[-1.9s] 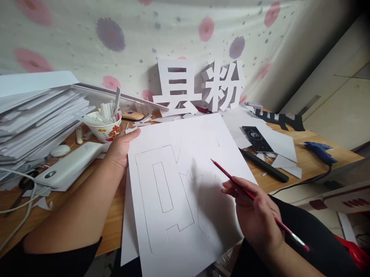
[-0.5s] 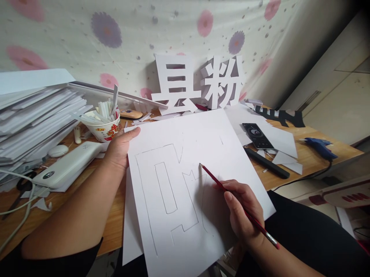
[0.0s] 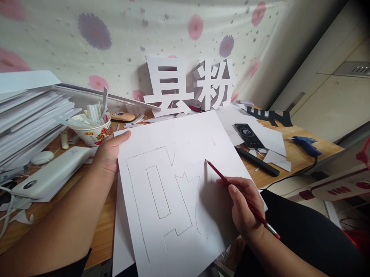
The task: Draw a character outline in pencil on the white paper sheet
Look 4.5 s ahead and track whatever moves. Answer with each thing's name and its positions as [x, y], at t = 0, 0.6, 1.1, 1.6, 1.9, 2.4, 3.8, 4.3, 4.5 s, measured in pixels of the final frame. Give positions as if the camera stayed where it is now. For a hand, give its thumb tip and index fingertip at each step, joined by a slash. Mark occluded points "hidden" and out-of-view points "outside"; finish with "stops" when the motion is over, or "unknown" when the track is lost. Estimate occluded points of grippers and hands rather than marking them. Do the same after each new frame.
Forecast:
white paper sheet with pencil outline: [182, 187] [181, 188] [182, 187] [178, 187] [175, 187] [168, 184] [167, 183] [168, 184] [168, 181]
red pencil: [242, 198] [250, 193] [251, 197] [249, 208] [248, 211] [241, 168] [240, 179] [237, 173] [246, 169]
left hand: [134, 135]/[135, 133] [136, 135]/[137, 132] [135, 134]/[136, 132] [131, 133]/[131, 132] [127, 132]/[129, 130] [121, 133]/[122, 125] [121, 132]/[116, 119] stops
right hand: [231, 185]/[228, 182] [239, 180]/[236, 178] [239, 183]/[236, 182] [238, 195]/[235, 192] [236, 199]/[231, 193] [228, 162]/[230, 162] [221, 174]/[223, 176] [220, 167]/[221, 167] [231, 163]/[229, 160]

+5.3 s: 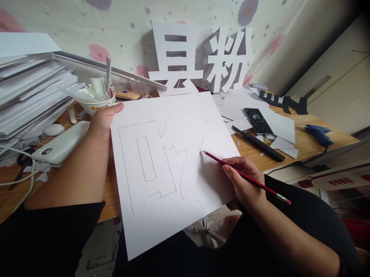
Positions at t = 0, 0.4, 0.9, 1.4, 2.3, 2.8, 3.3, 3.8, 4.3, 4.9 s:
red pencil: [245, 176] [244, 181] [246, 194] [247, 203] [259, 203] [271, 198] [272, 193] [264, 185] [268, 185] [278, 187]
right hand: [223, 166]/[225, 164] [221, 171]/[222, 170] [222, 184]/[222, 184] [222, 194]/[222, 196] [233, 195]/[232, 197] [244, 188]/[245, 190] [246, 181]/[247, 183] [240, 174]/[241, 175] [244, 172]/[245, 173] [253, 173]/[254, 174]

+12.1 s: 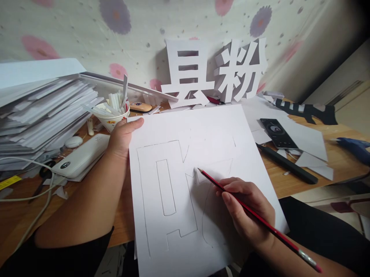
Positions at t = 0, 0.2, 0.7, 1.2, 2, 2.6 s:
red pencil: [254, 215] [254, 217] [252, 215] [253, 210] [252, 197] [263, 196]
right hand: [223, 195]/[225, 193] [222, 196]/[224, 194] [223, 195]/[224, 193] [224, 190]/[224, 188] [224, 178]/[225, 176] [235, 173]/[236, 171]

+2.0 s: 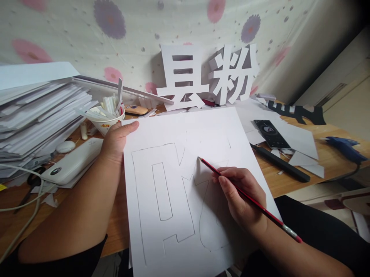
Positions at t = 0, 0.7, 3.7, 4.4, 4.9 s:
white paper sheet with pencil outline: [191, 187] [191, 187] [175, 190] [174, 193] [174, 194]
red pencil: [247, 198] [258, 196] hidden [225, 190] [228, 192]
left hand: [141, 124]/[134, 107] [140, 123]/[134, 107] [106, 134]/[114, 129] [104, 132]/[112, 125] [105, 132]/[111, 124]
right hand: [220, 180]/[221, 178] [230, 174]/[232, 172] unknown

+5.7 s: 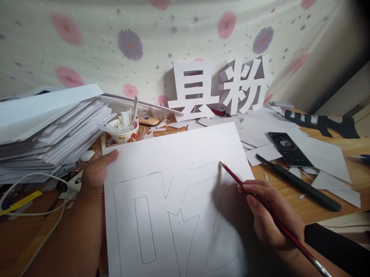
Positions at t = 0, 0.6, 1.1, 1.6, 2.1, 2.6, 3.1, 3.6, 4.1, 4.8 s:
red pencil: [271, 217] [259, 213] [248, 210] [212, 213] [213, 220] [218, 232] [214, 208] [216, 211] [230, 213] [230, 145]
left hand: [123, 150]/[125, 136] [125, 151]/[126, 138] [121, 151]/[126, 148] [119, 153]/[127, 146] [120, 152]/[125, 146] [120, 152]/[128, 147] [120, 152]/[126, 149] [120, 153]/[127, 148] [120, 151]/[127, 148] [133, 153]/[136, 149]

